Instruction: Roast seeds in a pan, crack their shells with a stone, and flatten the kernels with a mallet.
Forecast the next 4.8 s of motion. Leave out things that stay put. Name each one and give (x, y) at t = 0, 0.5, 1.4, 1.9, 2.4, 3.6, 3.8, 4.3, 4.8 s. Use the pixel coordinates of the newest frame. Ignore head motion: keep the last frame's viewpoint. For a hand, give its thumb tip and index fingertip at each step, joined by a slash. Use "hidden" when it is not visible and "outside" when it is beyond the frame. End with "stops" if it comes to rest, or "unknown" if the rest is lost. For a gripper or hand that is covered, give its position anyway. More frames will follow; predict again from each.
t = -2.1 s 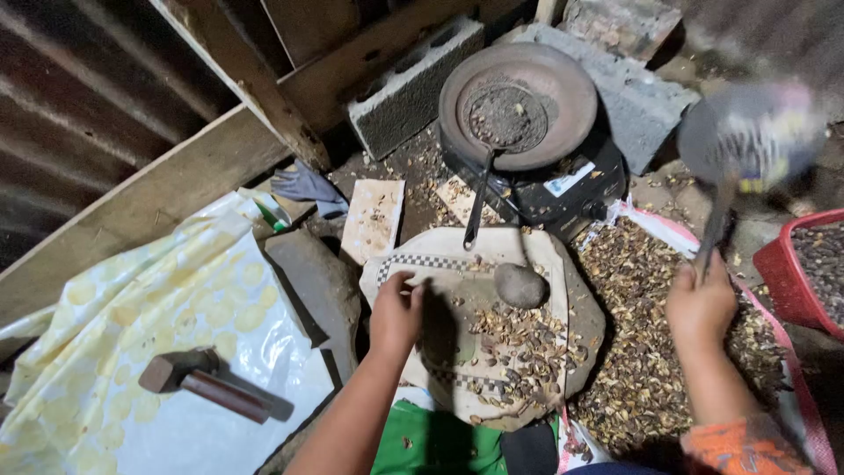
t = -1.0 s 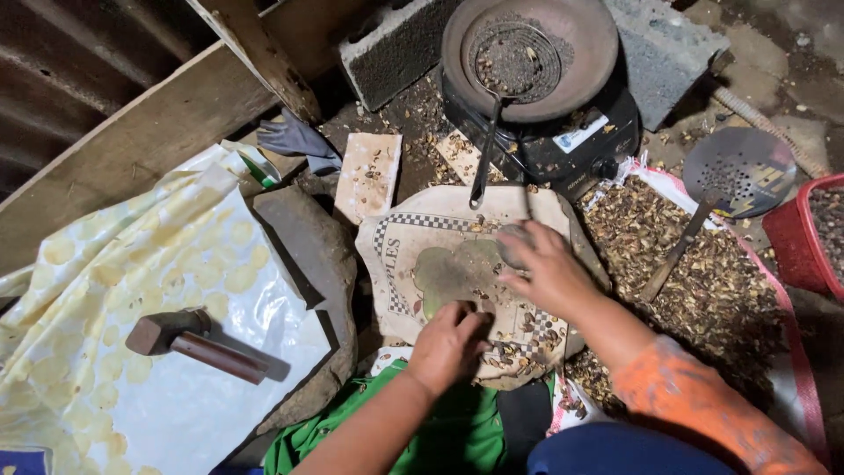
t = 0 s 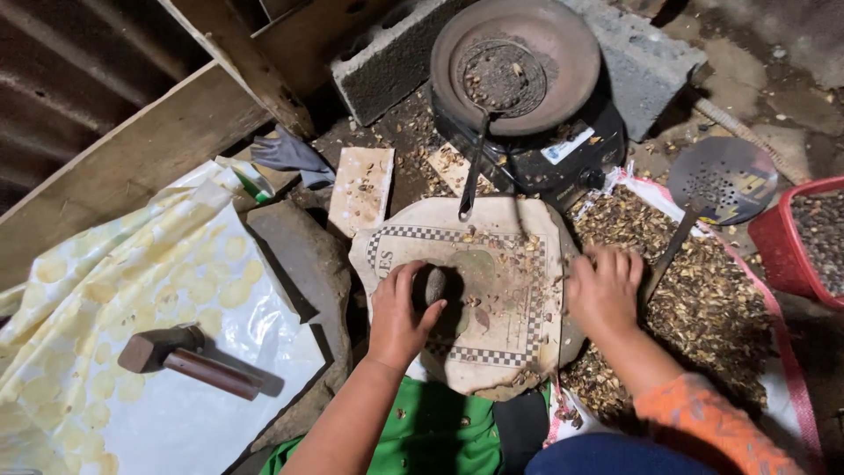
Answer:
round grey stone: (433, 286) (486, 315) (480, 325) stops
long-handled wire strainer: (504, 82) (504, 82) (524, 66) (525, 66) (524, 66) (513, 78) stops
left hand: (446, 303)/(424, 260) (492, 339)/(492, 305) (433, 336)/(439, 305) (426, 330)/(436, 305) (428, 325)/(438, 304) (428, 330)/(437, 306) (426, 332)/(439, 307) (434, 332)/(439, 307) (444, 299)/(426, 298)
right hand: (574, 268)/(578, 262) (508, 182)/(503, 181) (602, 178)/(592, 157) (606, 176)/(596, 157) (605, 181)/(595, 158) (633, 158)/(627, 137) (570, 105)/(567, 100) (500, 94)/(515, 64) (521, 66)/(515, 62)

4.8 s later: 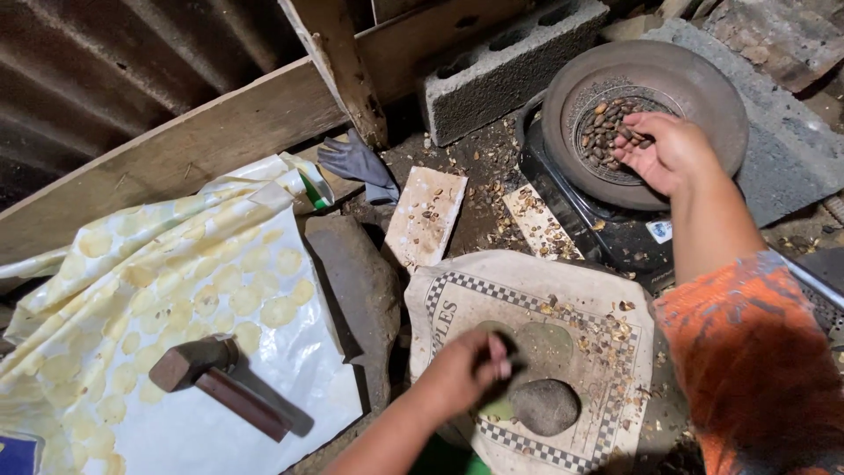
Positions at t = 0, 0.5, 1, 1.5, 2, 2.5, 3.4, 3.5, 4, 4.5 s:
round grey stone: (543, 406) (577, 390) (612, 372) (594, 369) stops
handful of roasted seeds: (636, 139) (489, 355) (537, 350) hidden hidden hidden hidden hidden (545, 359) hidden
left hand: (508, 372)/(488, 366) (482, 343)/(492, 336) (547, 383)/(542, 346) (523, 363)/(524, 339) (535, 357)/(537, 353) (548, 365)/(546, 354) stops
right hand: (637, 123)/(631, 117) (536, 402)/(533, 365) (592, 383)/(607, 347) (585, 377)/(598, 345) (587, 382)/(603, 354) stops

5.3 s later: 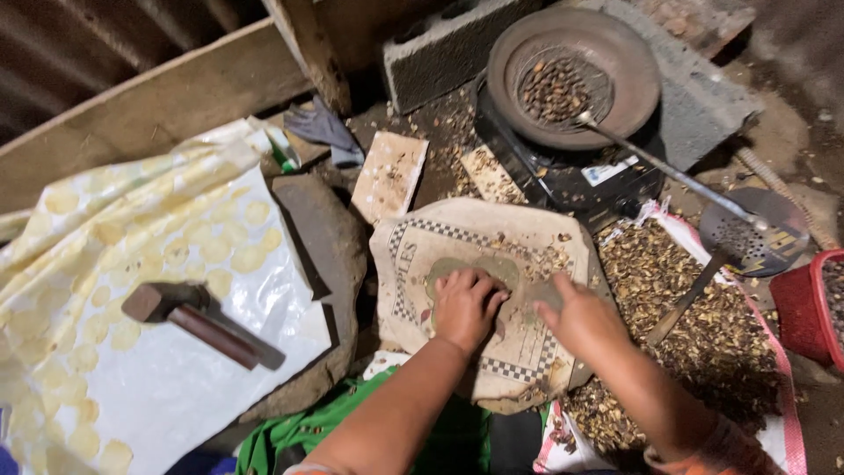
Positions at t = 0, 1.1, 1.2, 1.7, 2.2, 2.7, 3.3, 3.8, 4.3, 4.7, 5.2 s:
round grey stone: (546, 298) (496, 292) (511, 281) (498, 274) (528, 267) (529, 263) (489, 268) (482, 271) (477, 263) (472, 268) (470, 262)
handful of roasted seeds: hidden hidden hidden (451, 278) (477, 281) (471, 270) (444, 292) stops
left hand: (506, 295)/(500, 288) (474, 299)/(474, 286) (472, 300)/(474, 283) (470, 285)/(471, 274) (467, 285)/(469, 278) (479, 290)/(473, 273) (460, 292)/(461, 281) (467, 285)/(460, 275) (452, 284)/(449, 278) (450, 293)/(443, 267) (463, 309)/(447, 268)
right hand: (538, 305)/(552, 282) (491, 306)/(495, 274) (508, 294)/(516, 266) (498, 286)/(505, 263) (524, 294)/(519, 262) (530, 278)/(529, 247) (484, 278)/(490, 251) (483, 285)/(485, 258) (473, 276)/(475, 252) (469, 282)/(469, 252) (467, 276)/(476, 252)

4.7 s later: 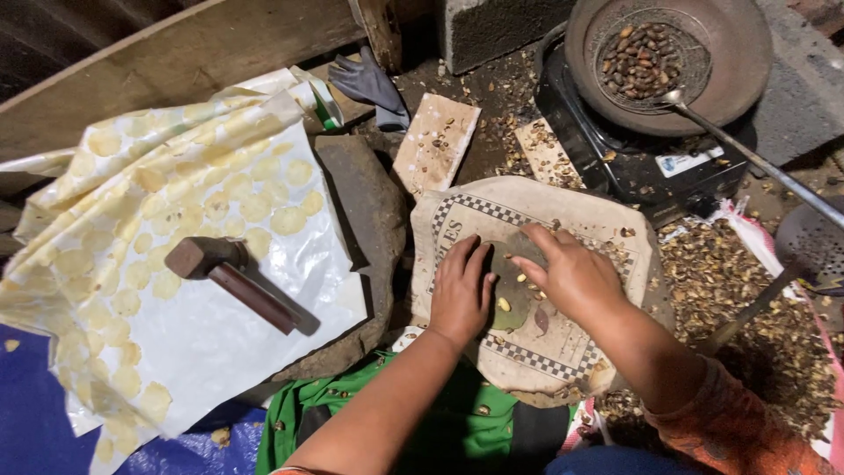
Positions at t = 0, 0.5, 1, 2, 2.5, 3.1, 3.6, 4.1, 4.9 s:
round grey stone: (527, 251) (525, 244) (588, 241) (601, 256) stops
mallet with brown handle: (224, 273) (224, 273) (224, 273) (224, 273) (224, 273) (224, 273) (224, 273) (229, 250) (320, 247)
handful of roasted seeds: (512, 290) (512, 290) (512, 290) (547, 281) (528, 307) (486, 328) hidden hidden hidden
left hand: (493, 272)/(489, 244) (506, 290)/(493, 245) (496, 270)/(493, 243) (471, 281)/(478, 277) (468, 280)/(479, 272) (489, 272)/(505, 280) (105, 248)/(122, 224) (206, 294)/(218, 288) (289, 256)/(288, 250)
right hand: (518, 264)/(520, 231) (516, 258)/(527, 232) (570, 261)/(567, 228) (526, 281)/(527, 271) (522, 306)/(521, 298) (539, 294)/(518, 274) (310, 299)/(300, 280) (242, 275)/(276, 244) (335, 270)/(367, 249)

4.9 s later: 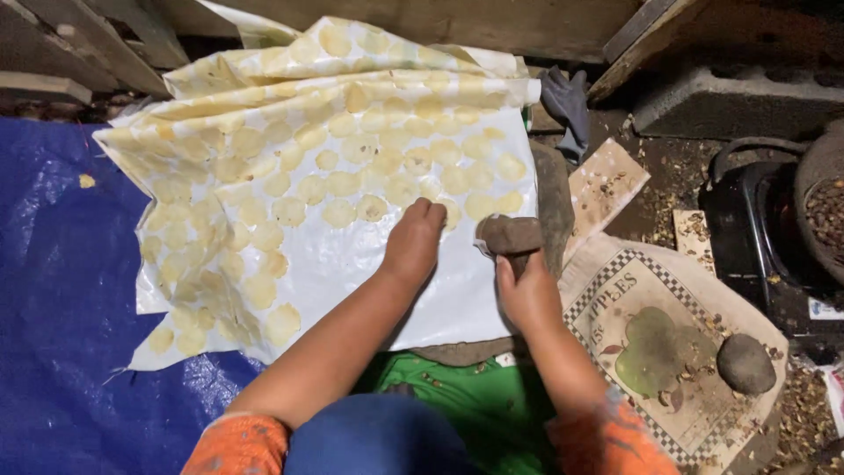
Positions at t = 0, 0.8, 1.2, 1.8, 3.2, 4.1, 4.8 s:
mallet with brown handle: (512, 243) (506, 230) (507, 244) (489, 238) (546, 225) (489, 233) (475, 253)
handful of roasted seeds: hidden (404, 216) (444, 245) hidden (457, 251) hidden hidden
left hand: (445, 231)/(444, 224) (409, 224)/(405, 217) (449, 244)/(443, 240) (419, 232)/(405, 198) (459, 252)/(453, 244) (385, 281)/(381, 265) (410, 262)/(416, 245)
right hand: (499, 267)/(524, 259) (490, 250)/(515, 247) (493, 263)/(517, 267) (477, 267)/(513, 249) (520, 251)/(546, 255) (480, 261)/(508, 259) (468, 276)/(496, 273)

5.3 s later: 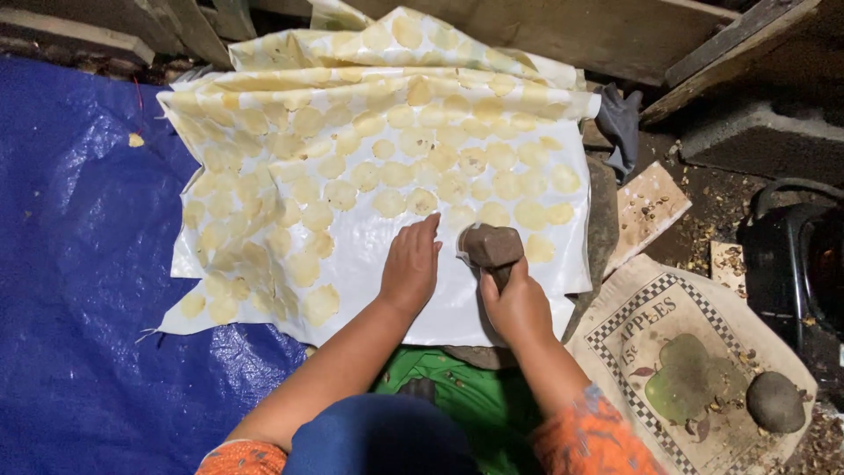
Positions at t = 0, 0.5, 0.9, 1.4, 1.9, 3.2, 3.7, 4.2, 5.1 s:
round grey stone: (775, 401) (775, 401) (775, 401) (775, 401) (775, 401) (775, 401) (775, 401) (775, 401) (744, 393)
handful of roasted seeds: hidden hidden hidden hidden hidden hidden hidden (803, 263) (654, 344)
left hand: (442, 238)/(443, 208) (437, 240)/(441, 218) (434, 244)/(437, 224) (393, 290)/(405, 258) (346, 375)/(365, 367) (442, 381)/(459, 369) unknown
right hand: (482, 274)/(511, 267) (488, 266)/(514, 258) (480, 272)/(504, 256) (761, 356)/(775, 352) (741, 447)/(738, 448) outside (785, 230)/(801, 240) (813, 256)/(806, 255) (725, 385)/(727, 363)

